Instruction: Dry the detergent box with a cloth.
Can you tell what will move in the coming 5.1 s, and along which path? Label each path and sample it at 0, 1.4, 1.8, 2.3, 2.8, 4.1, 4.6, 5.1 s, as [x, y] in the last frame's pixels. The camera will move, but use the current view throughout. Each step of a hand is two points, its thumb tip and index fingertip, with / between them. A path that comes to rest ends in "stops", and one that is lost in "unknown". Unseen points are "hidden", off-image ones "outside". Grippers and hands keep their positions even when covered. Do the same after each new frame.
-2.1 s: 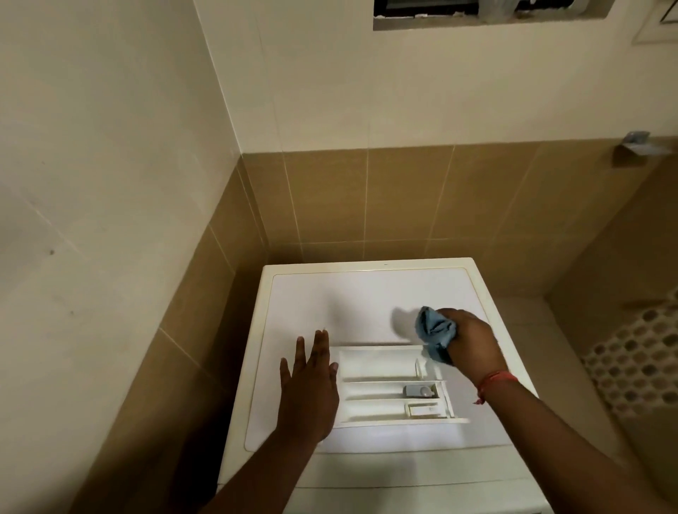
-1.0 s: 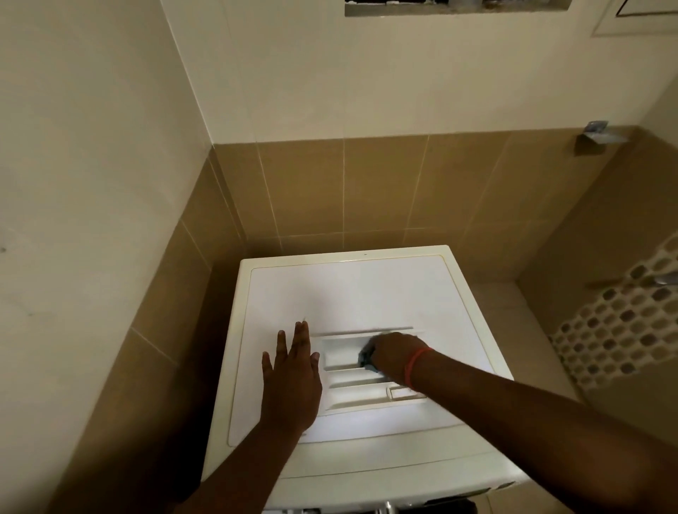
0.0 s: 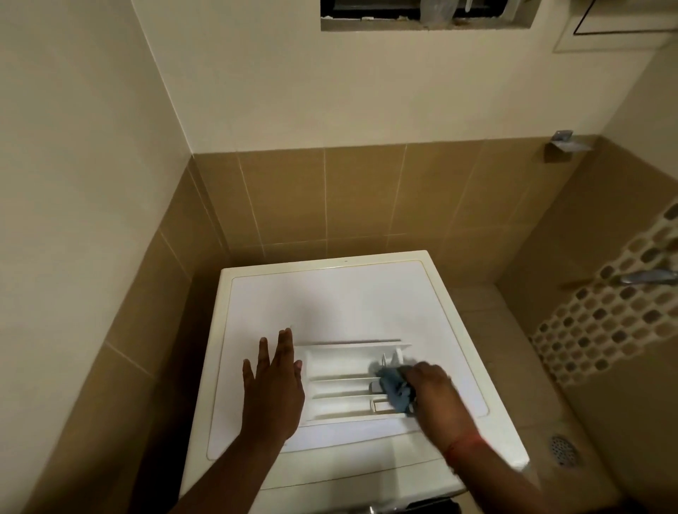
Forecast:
white detergent drawer: [345, 383] [338, 379] [345, 373] [334, 377] [340, 377] [335, 363] [337, 361] [337, 358]
blue cloth: [395, 388] [384, 353] [299, 342] [355, 331] [391, 331] [312, 352] [336, 348] [333, 339]
left hand: [297, 365]/[285, 336] [291, 360]/[272, 333] [294, 359]/[276, 332] [292, 360]/[275, 332] [291, 357]/[280, 332] [283, 311]/[268, 300] [281, 305]/[261, 295] [277, 307]/[260, 293]
right hand: [411, 402]/[399, 383] [397, 356]/[382, 344] [313, 351]/[299, 338] [369, 346]/[358, 330] [401, 341]/[392, 329] [324, 352]/[308, 349] [330, 358]/[316, 347] [322, 353]/[306, 348]

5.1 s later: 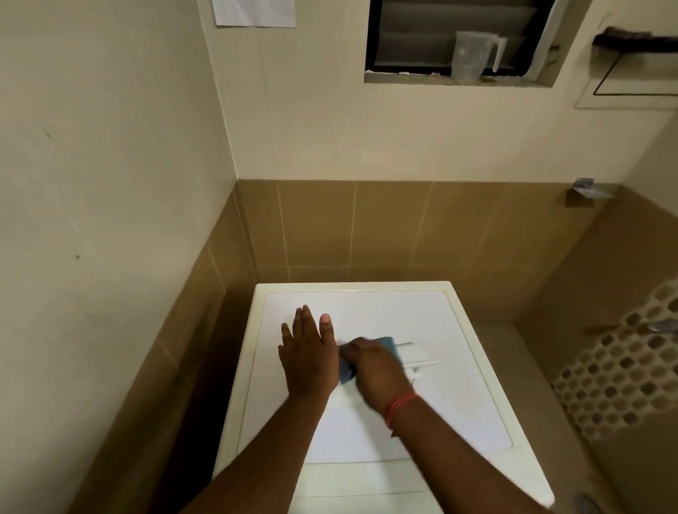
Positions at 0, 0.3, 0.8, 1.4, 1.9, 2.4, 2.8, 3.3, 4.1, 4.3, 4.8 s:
white detergent drawer: [371, 371] [374, 372] [373, 372] [375, 373] [377, 371] [361, 401] [355, 401] [360, 397] [359, 397] [359, 396] [363, 402]
blue cloth: [367, 354] [406, 352] [398, 349] [400, 343] [432, 368] [423, 407] [416, 372] [314, 365] [321, 399] [342, 449] [327, 439]
left hand: [321, 317]/[302, 306] [323, 317]/[301, 306] [324, 316]/[303, 305] [325, 317]/[303, 309] [322, 327]/[324, 322] [319, 410]/[302, 380] [292, 379]/[287, 362] [294, 339]/[294, 331] [297, 342]/[290, 331] [307, 343]/[296, 326] [326, 347]/[317, 326]
right hand: [356, 366]/[340, 360] [404, 364]/[395, 357] [406, 356]/[392, 346] [399, 348]/[406, 353] [449, 396]/[426, 358] [437, 417]/[418, 395] [424, 378]/[410, 362] [319, 394]/[305, 368] [337, 439]/[312, 410] [356, 464]/[344, 450] [320, 450]/[322, 433]

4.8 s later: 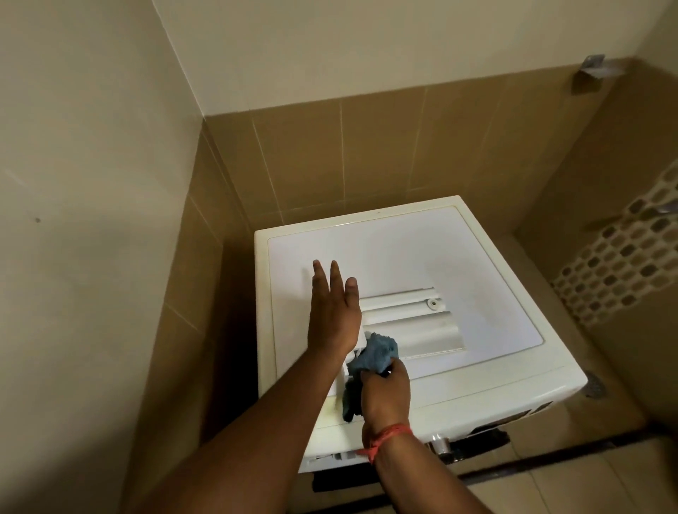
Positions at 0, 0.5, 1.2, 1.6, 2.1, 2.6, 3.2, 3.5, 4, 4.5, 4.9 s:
blue cloth: [370, 367] [404, 297] [404, 327] [405, 325] [399, 325] [396, 318] [389, 305] [423, 300] [406, 294] [389, 294] [417, 289]
right hand: [364, 378]/[363, 362] [423, 322]/[404, 305] [400, 353]/[370, 341] [398, 349]/[377, 331] [390, 358]/[374, 328] [378, 340]/[362, 319] [379, 326]/[363, 310] [428, 325]/[415, 299] [396, 306]/[381, 288] [386, 292]/[381, 291] [412, 289]/[413, 291]

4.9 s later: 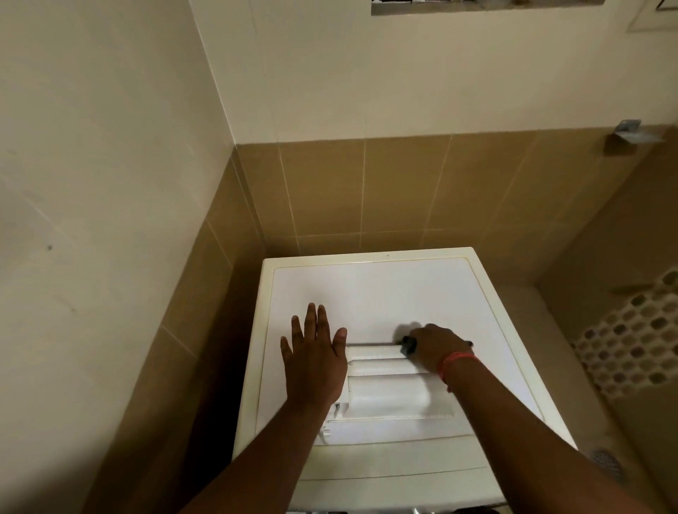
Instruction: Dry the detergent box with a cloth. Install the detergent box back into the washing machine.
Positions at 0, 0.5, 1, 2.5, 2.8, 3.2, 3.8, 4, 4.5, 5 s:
white detergent drawer: [383, 382] [384, 382] [378, 351] [375, 355] [378, 356] [382, 355] [386, 366] [379, 382] [280, 478] outside
blue cloth: [411, 344] [422, 345] [449, 344] [331, 352] [343, 399] [465, 409] [477, 394] stops
left hand: [342, 330]/[321, 305] [340, 329]/[316, 305] [304, 313]/[316, 319] [305, 306]/[328, 317] [308, 310]/[318, 307] [322, 326]/[316, 305] [331, 362]/[324, 321] [345, 388]/[340, 345] outside outside
right hand: [406, 344]/[408, 345] [419, 354]/[402, 342] [461, 342]/[447, 332] [326, 344]/[301, 351] [353, 385]/[328, 393] [487, 394]/[468, 383] [436, 381]/[425, 383] [405, 349]/[377, 371] [315, 456]/[323, 463] outside

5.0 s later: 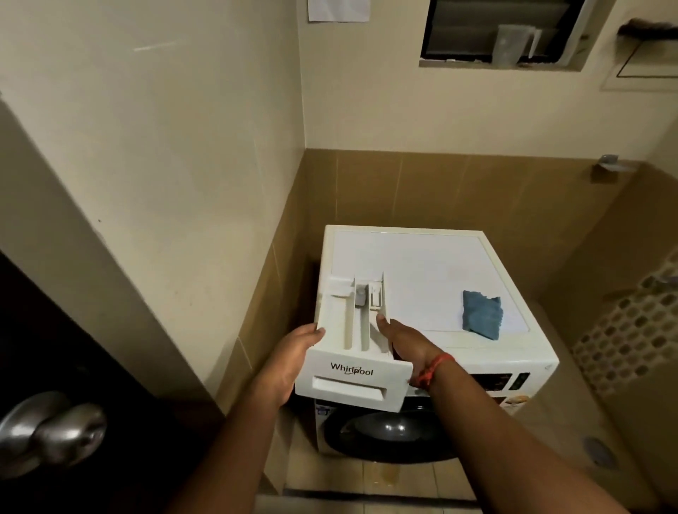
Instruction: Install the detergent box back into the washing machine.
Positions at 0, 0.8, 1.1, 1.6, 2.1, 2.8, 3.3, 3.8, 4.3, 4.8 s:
white detergent drawer: [356, 335] [355, 432] [351, 447] [349, 434] [352, 430] [350, 396] [352, 388] [352, 373] stops
left hand: [326, 329]/[331, 328] [320, 471]/[324, 443] [323, 473]/[320, 453] [322, 452]/[321, 436] [325, 454]/[320, 430] [325, 434]/[326, 415] [328, 424]/[329, 412] [334, 378]/[323, 340] [335, 362]/[313, 325] [309, 342]/[324, 357]
right hand: [373, 313]/[372, 331] [382, 466]/[380, 435] [376, 487]/[377, 451] [371, 468]/[370, 439] [372, 462]/[377, 430] [372, 408]/[368, 399] [371, 438]/[367, 423] [372, 387]/[381, 350] [373, 370]/[383, 331] [385, 352]/[369, 364]

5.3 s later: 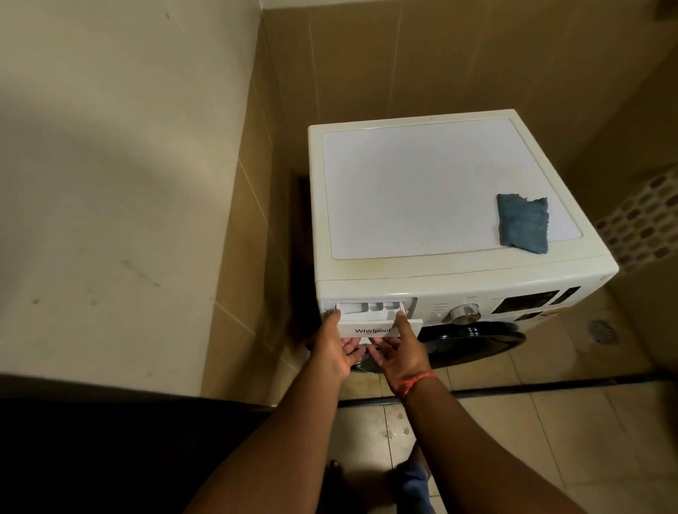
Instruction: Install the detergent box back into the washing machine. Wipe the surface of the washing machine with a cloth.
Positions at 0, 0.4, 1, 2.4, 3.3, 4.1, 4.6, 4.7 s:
white detergent drawer: [371, 320] [375, 341] [376, 345] [366, 310] stops
blue cloth: [523, 223] [523, 223] [523, 223] [523, 223] [523, 208] [548, 239] [564, 248] [566, 235]
left hand: [342, 308]/[348, 322] [346, 372]/[335, 381] [353, 393]/[326, 331] [409, 291]/[403, 240] [491, 233]/[476, 216] [473, 277]/[461, 258] [486, 274]/[477, 253] [491, 274]/[478, 252]
right hand: [395, 313]/[384, 323] [402, 374]/[411, 386] [418, 389]/[441, 327] [481, 298]/[507, 266] [506, 221]/[521, 195] [546, 265]/[539, 239] [591, 281]/[570, 253] [585, 258]/[567, 233]

